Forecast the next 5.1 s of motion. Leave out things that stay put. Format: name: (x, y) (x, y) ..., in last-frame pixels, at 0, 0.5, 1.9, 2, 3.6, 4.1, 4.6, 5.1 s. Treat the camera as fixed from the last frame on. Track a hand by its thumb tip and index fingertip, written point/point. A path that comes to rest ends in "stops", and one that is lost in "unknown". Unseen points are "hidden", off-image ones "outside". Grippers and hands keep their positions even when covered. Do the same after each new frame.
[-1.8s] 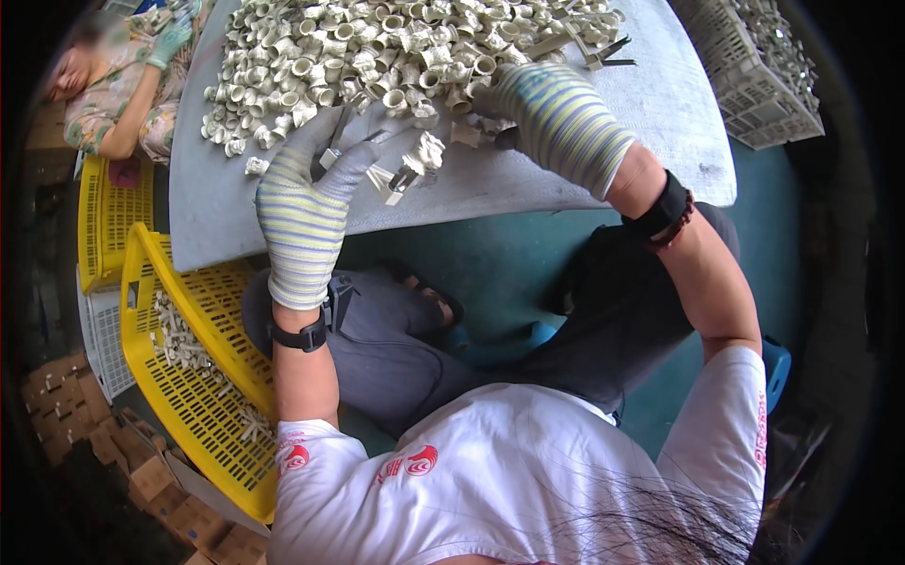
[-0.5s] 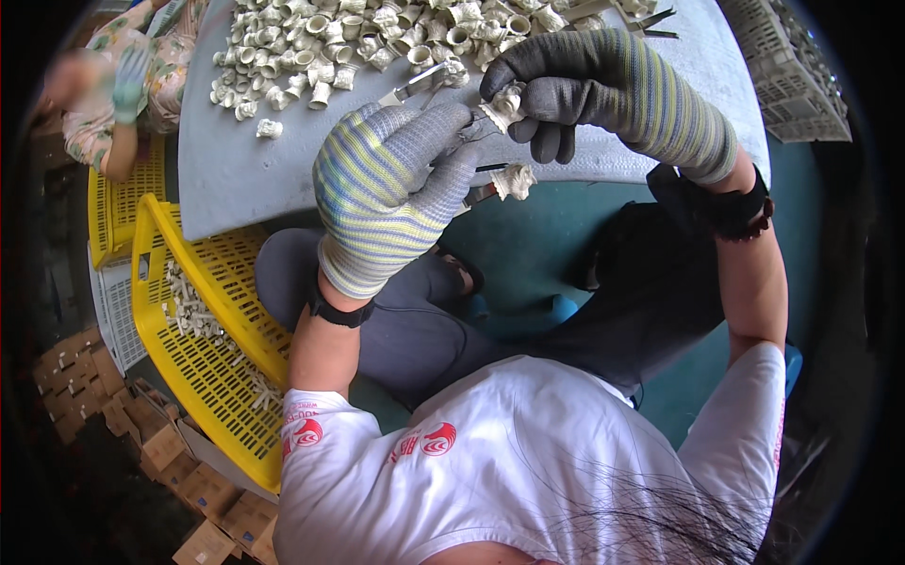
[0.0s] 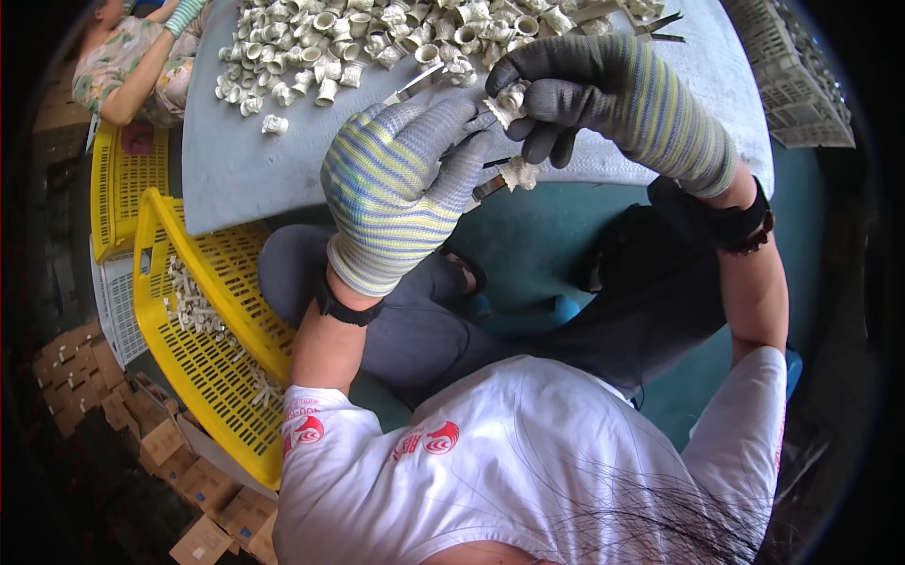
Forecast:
white plastic rack with metal prongs: (460, 153) (463, 149) (426, 151) (428, 154) (446, 150) (454, 161) (448, 160) (471, 140)
small white plastic cap: hidden hidden (524, 77) (529, 76) (514, 63) (503, 104) (500, 110) (507, 100)
left hand: (479, 145)/(471, 109) (471, 146)/(459, 101) (435, 120)/(407, 98) (441, 121)/(414, 98) (447, 129)/(433, 92) (466, 151)/(450, 113) (465, 154)/(451, 121) (474, 149)/(448, 114)
right hand: (525, 93)/(498, 87) (517, 89)/(493, 79) (499, 85)/(512, 73) (508, 83)/(527, 73) (528, 83)/(498, 56) (523, 111)/(487, 90) (513, 126)/(483, 103) (521, 111)/(493, 80)

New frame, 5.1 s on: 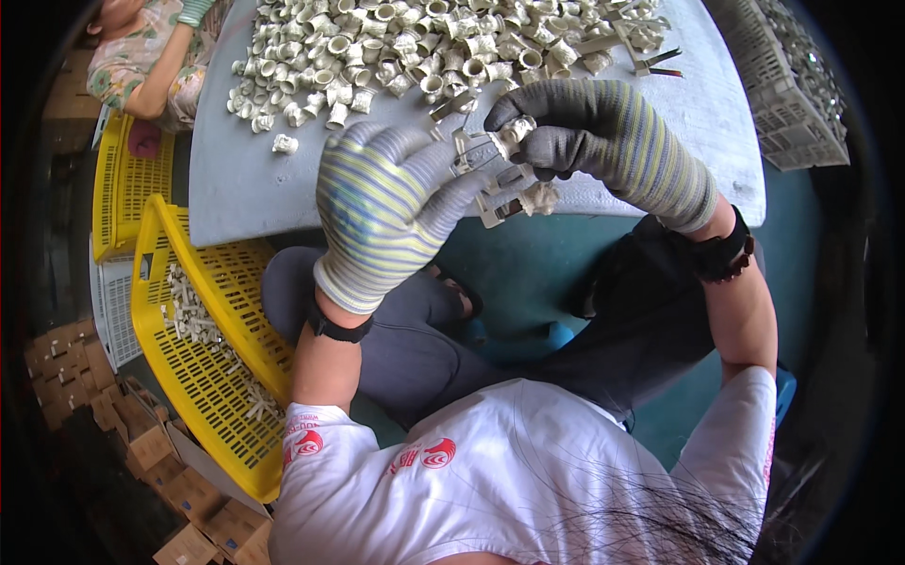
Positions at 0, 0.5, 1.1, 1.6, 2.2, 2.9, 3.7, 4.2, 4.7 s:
white plastic rack with metal prongs: (478, 172) (471, 174) (437, 173) (458, 189) (463, 181) (476, 179) (457, 201) (437, 186) (437, 175)
small white plastic cap: hidden hidden (520, 98) (523, 127) (507, 164) (509, 173) hidden hidden hidden
small white plastic cap: hidden hidden hidden hidden hidden hidden (555, 98) (558, 98) (563, 120)
left hand: (480, 181)/(457, 147) (427, 143)/(419, 112) (453, 161)/(426, 115) (470, 188)/(455, 142) (478, 186)/(479, 155) (493, 195)/(479, 157) (469, 182)/(452, 148) (449, 172)/(433, 134) (450, 163)/(430, 129)
right hand: (526, 148)/(501, 116) (525, 169)/(492, 140) (538, 109)/(533, 83) (528, 106)/(521, 121) (509, 130)/(515, 161) (502, 135)/(511, 168) (568, 86)/(563, 77) (552, 98)/(559, 84) (560, 107)/(551, 97)

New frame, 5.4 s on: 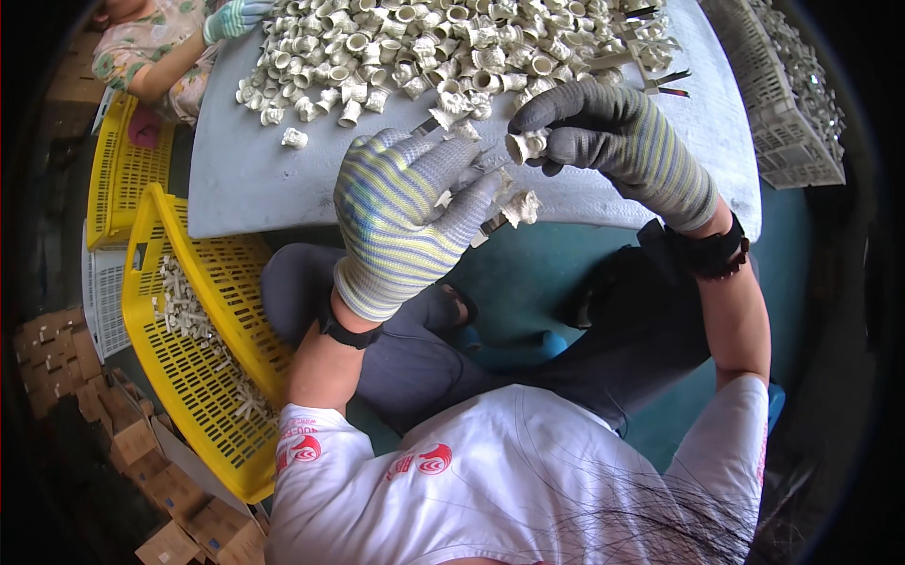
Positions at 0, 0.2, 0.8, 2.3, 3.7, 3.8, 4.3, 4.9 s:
white plastic rack with metal prongs: (464, 184) (466, 185) (475, 179) (197, 360) hidden hidden hidden hidden
white plastic rack with metal prongs: (638, 66) (638, 66) (638, 66) (668, 52) (474, 160) (471, 163) (497, 192) (499, 197)
small white plastic cap: hidden hidden hidden hidden (537, 71) (546, 80) (544, 125) (540, 143)
left hand: (485, 186)/(471, 142) (486, 184)/(474, 144) (493, 182)/(486, 147) (181, 371)/(198, 390) (487, 143)/(452, 90) (476, 148)/(447, 101) (502, 174)/(492, 130) (510, 173)/(501, 133)
right hand: (551, 147)/(525, 121) (543, 148)/(517, 126) (538, 146)/(515, 131) (686, 49)/(689, 15) (538, 94)/(533, 73) (543, 92)/(544, 71) (561, 138)/(533, 106) (553, 157)/(530, 124)

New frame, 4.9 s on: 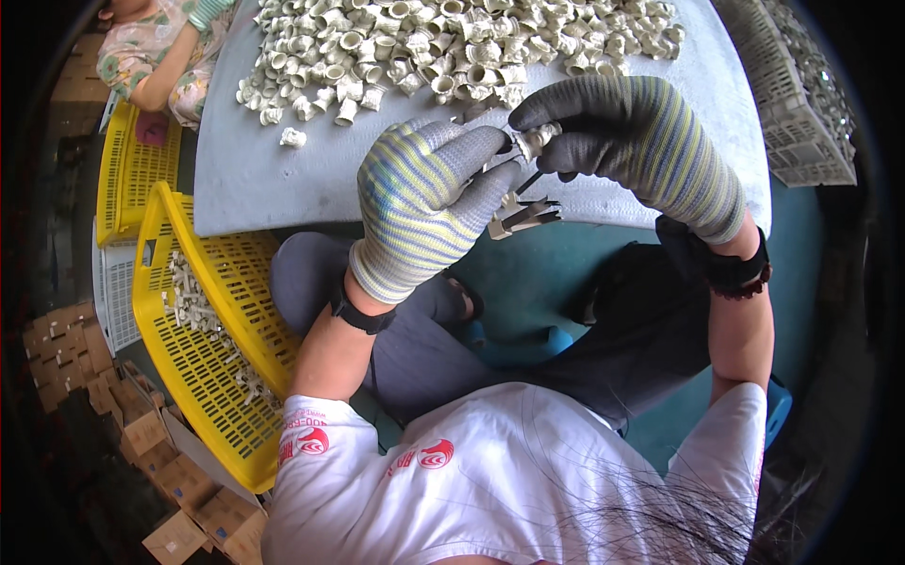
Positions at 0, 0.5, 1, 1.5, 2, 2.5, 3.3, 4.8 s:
white plastic rack with metal prongs: (498, 195) (498, 187) (508, 203) (448, 155) (450, 176) (471, 185) (471, 195) (404, 142)
small white plastic cap: (534, 141) (529, 136) (510, 143) (413, 88) hidden hidden hidden hidden
small white plastic cap: hidden hidden hidden (578, 68) (577, 93) (575, 90) (534, 114) hidden
left hand: (505, 172)/(495, 131) (498, 166)/(493, 137) (516, 172)/(490, 147) (388, 129)/(379, 99) (451, 153)/(431, 107) (478, 175)/(461, 127) (470, 178)/(459, 150) (368, 125)/(345, 94)
right hand: (548, 156)/(525, 121) (547, 142)/(527, 120) (520, 148)/(510, 116) (598, 60)/(587, 44) (593, 91)/(585, 80) (588, 97)/(574, 88) (542, 122)/(522, 98) (599, 79)/(586, 71)

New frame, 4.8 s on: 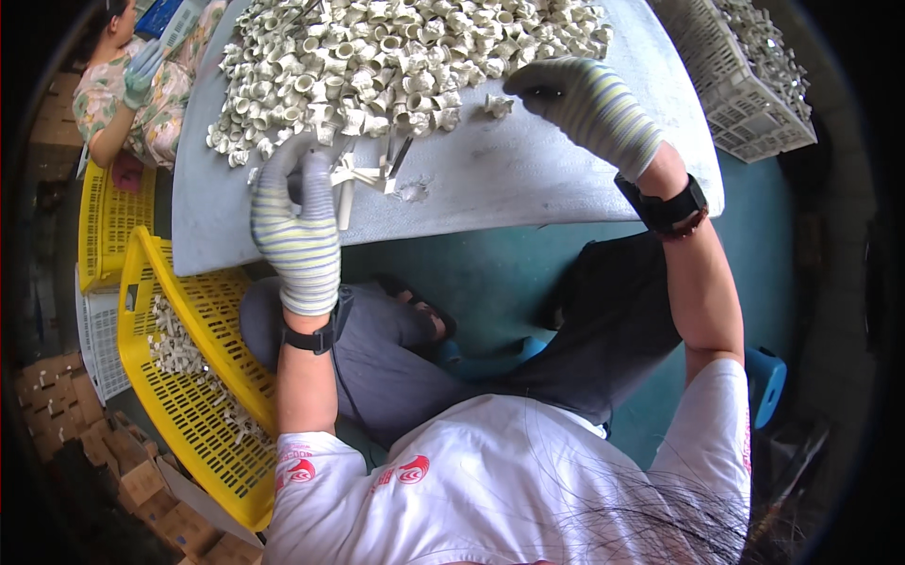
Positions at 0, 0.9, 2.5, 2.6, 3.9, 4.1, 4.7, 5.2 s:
white plastic rack with metal prongs: (356, 169) (369, 181) (412, 197) (414, 199) (384, 178) (383, 178) (409, 190) (412, 195)
small white plastic cap: (496, 106) (505, 121) (444, 152) (444, 153) hidden hidden hidden hidden
small white plastic cap: hidden hidden hidden hidden (548, 112) (548, 112) (447, 154) (448, 171)
left hand: (323, 156)/(301, 130) (375, 163)/(342, 136) (408, 192)/(387, 172) (409, 194)/(388, 175) (378, 177)/(348, 137) (378, 177)/(350, 136) (426, 202)/(410, 176) (432, 203)/(419, 179)
right hand: (530, 89)/(518, 83) (534, 117)/(510, 111) (451, 161)/(433, 137) (452, 160)/(433, 137) (556, 114)/(555, 90) (553, 111)/(538, 86) (465, 165)/(437, 134) (463, 183)/(434, 158)

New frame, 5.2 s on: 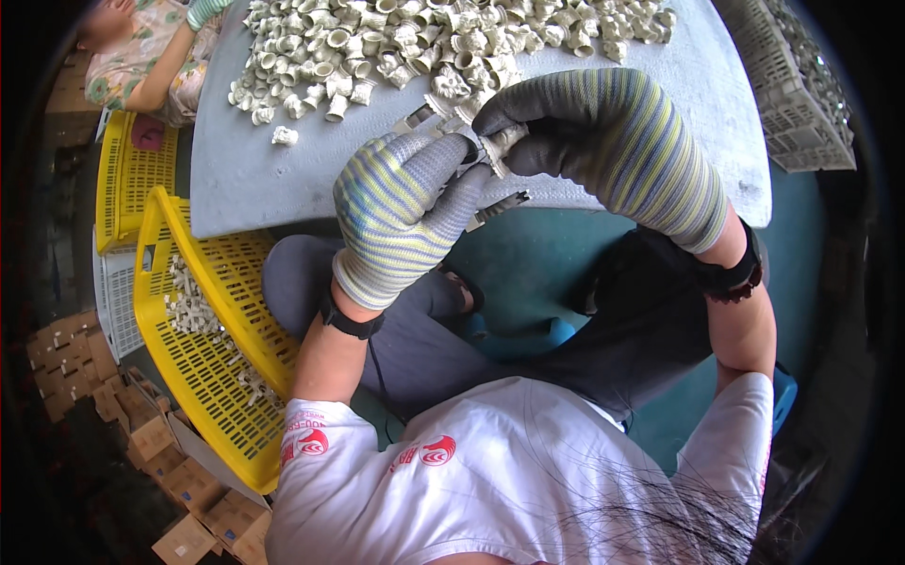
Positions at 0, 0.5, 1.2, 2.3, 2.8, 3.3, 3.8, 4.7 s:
white plastic rack with metal prongs: (458, 167) (473, 166) (392, 126) (428, 151) (465, 173) (477, 166) (437, 127) (182, 294)
small white plastic cap: hidden hidden (578, 41) (562, 86) (501, 129) (501, 123) hidden hidden
left hand: (479, 178)/(467, 150) (471, 173)/(459, 140) (349, 131)/(324, 106) (432, 144)/(406, 110) (472, 161)/(463, 134) (464, 165)/(444, 137) (413, 132)/(392, 115) (186, 291)/(185, 287)
right hand: (517, 159)/(487, 128) (522, 138)/(492, 107) (587, 47)/(574, 26) (558, 93)/(550, 73) (508, 142)/(492, 108) (521, 124)/(509, 97) (581, 37)/(564, 22) (516, 104)/(484, 100)

